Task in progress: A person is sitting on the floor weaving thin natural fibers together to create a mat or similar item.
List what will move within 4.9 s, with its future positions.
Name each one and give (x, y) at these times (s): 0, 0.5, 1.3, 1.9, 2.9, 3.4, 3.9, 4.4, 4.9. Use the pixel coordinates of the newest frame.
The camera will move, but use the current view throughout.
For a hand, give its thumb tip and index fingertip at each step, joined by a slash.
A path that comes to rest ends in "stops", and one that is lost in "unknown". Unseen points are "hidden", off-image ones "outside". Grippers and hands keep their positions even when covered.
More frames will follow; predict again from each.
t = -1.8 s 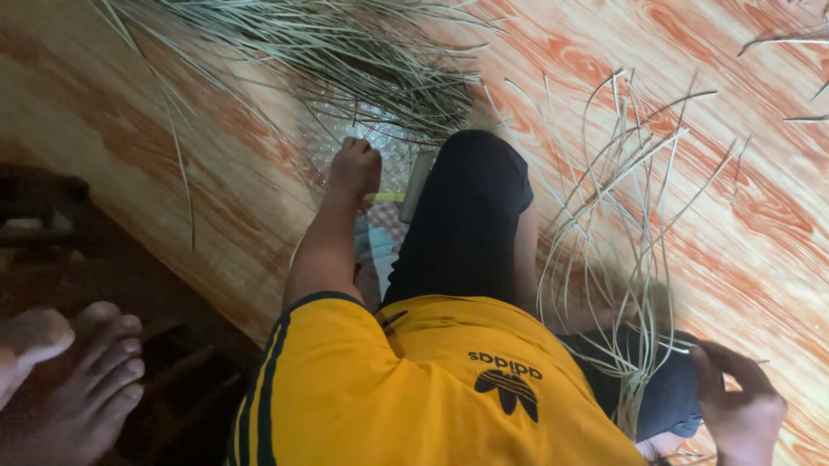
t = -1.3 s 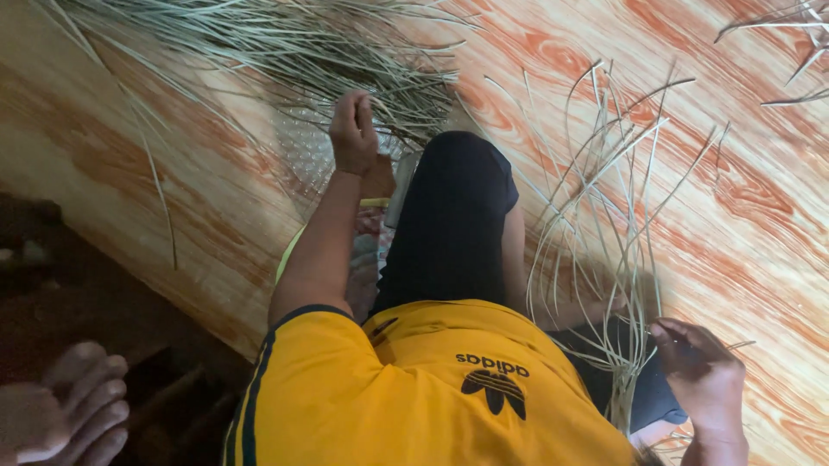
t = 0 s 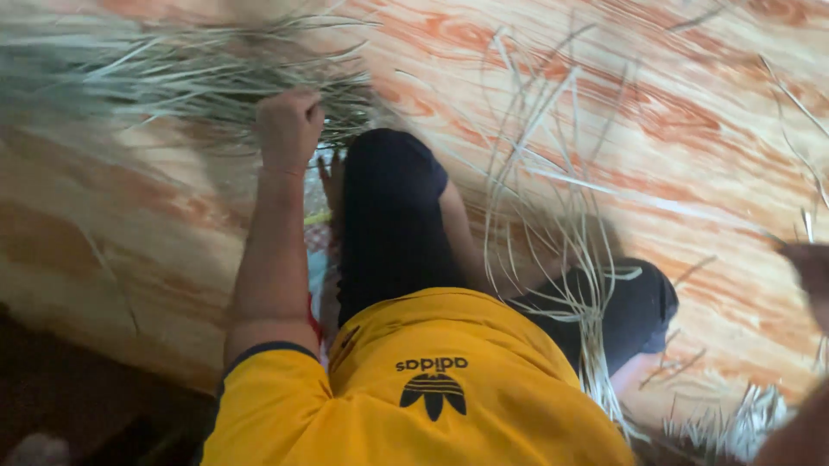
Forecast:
partly woven fiber piece: (589, 315) (589, 315) (589, 315) (589, 315) (589, 315) (589, 315) (589, 315) (576, 257) (553, 256)
long pale fiber strip: (648, 201) (616, 242) (692, 230) (662, 325) (603, 304) (536, 285) (713, 244) hidden hidden
left hand: (320, 114)/(321, 88) (589, 239)/(600, 242) (639, 255)/(641, 257) (495, 317)/(486, 318) (400, 276)/(409, 272) unknown
right hand: (767, 256)/(754, 253) (652, 253)/(649, 242) (684, 242)/(651, 243) outside outside (814, 330)/(809, 315) (793, 302)/(762, 321) (593, 257)/(597, 251) (574, 255)/(574, 258)

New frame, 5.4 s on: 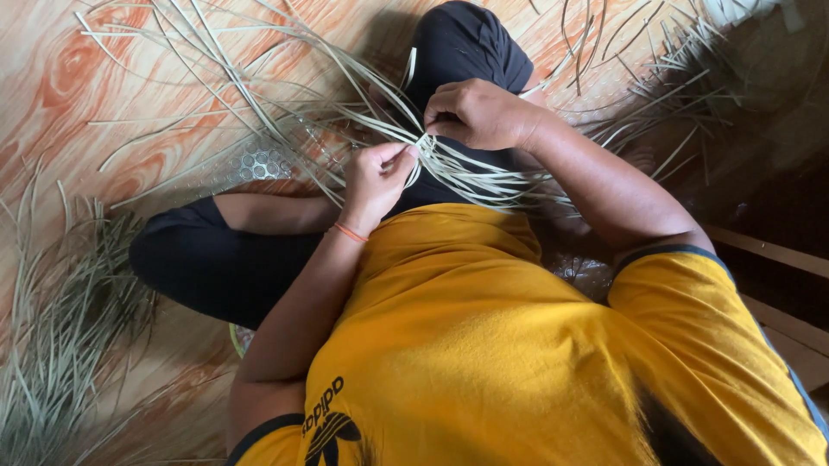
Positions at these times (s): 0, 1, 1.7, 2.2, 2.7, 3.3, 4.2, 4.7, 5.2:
partly woven fiber piece: (425, 144) (423, 151) (421, 157) (432, 151) (427, 154) (424, 153) (432, 146) (433, 150) (435, 158)
left hand: (414, 153)/(412, 159) (414, 158)/(417, 154) (419, 155)/(422, 157) (421, 147)/(423, 156) (420, 151)/(425, 162) (411, 149)/(413, 151) (416, 146)/(424, 151) stops
right hand: (437, 133)/(436, 128) (405, 146)/(403, 140) (431, 171)/(436, 168) (451, 152)/(447, 139) (434, 173)/(433, 170) (429, 167)/(429, 164) (442, 154)/(446, 132) (435, 154)/(431, 146) (445, 150)/(433, 151)

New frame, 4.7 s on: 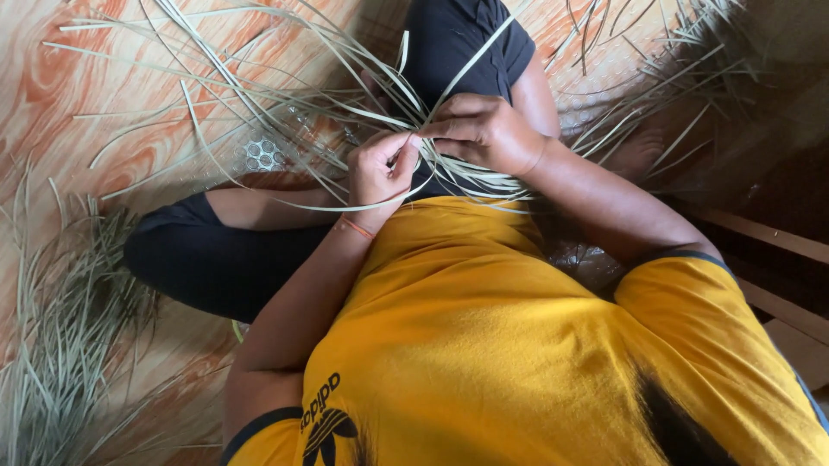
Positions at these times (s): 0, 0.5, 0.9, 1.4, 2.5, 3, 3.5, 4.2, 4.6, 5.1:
left hand: (414, 137)/(422, 142) (418, 147)/(423, 147) (424, 154)/(428, 145) (422, 157)/(431, 149) (424, 145)/(426, 159) (424, 154)/(428, 145) (425, 144)/(426, 145) (427, 139)/(425, 136) (437, 140)/(431, 138) (428, 133)/(423, 131)
right hand: (431, 143)/(426, 135) (440, 139)/(428, 141) (411, 128)/(413, 121) (429, 135)/(428, 132) (453, 167)/(440, 165) (426, 114)/(414, 93) (444, 185)/(462, 192) (418, 194)/(426, 150) (426, 170)/(431, 143) (535, 121)/(520, 75)

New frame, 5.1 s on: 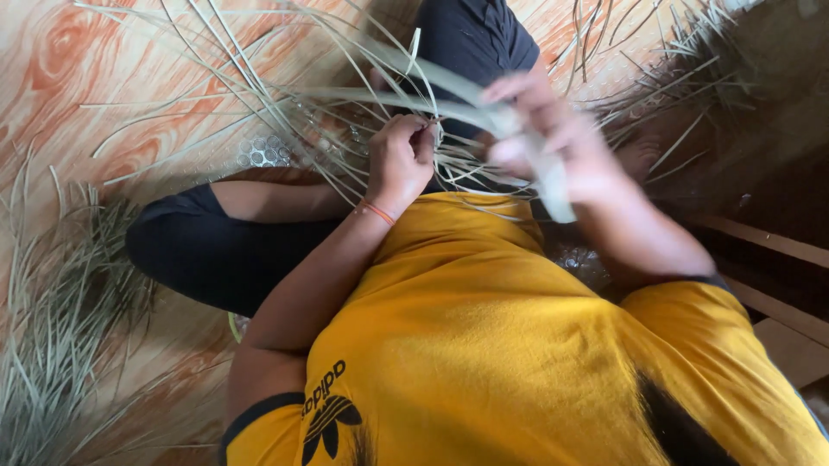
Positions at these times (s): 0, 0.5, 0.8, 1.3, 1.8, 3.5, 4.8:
partly woven fiber piece: (435, 136) (437, 135) (440, 138) (437, 154) (444, 159) (414, 168) (414, 168)
left hand: (433, 136)/(428, 134) (433, 129)/(428, 133) (433, 131)/(432, 137) (438, 124)/(423, 150) (190, 89)/(207, 99) (88, 268)/(84, 266) (252, 133)/(258, 130)
right hand: (536, 127)/(523, 83) (792, 26)/(784, 26) (430, 190)/(445, 132) (449, 176)/(442, 172) (466, 184)/(453, 177) (398, 120)/(386, 109) outside

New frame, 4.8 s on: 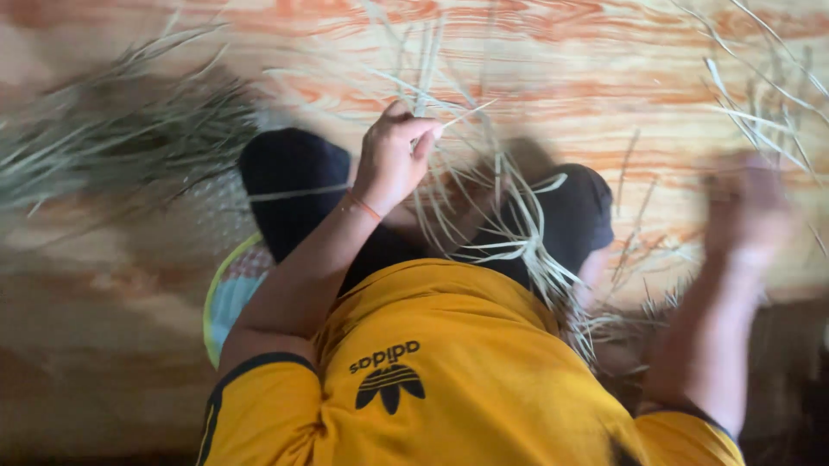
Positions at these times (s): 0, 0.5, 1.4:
long pale fiber strip: (421, 136) (549, 224) (611, 242)
left hand: (431, 135)/(439, 137) (563, 224)/(568, 223) (426, 275)/(425, 274)
right hand: (663, 183)/(666, 165) (516, 256)/(498, 221) (824, 213)/(810, 218)

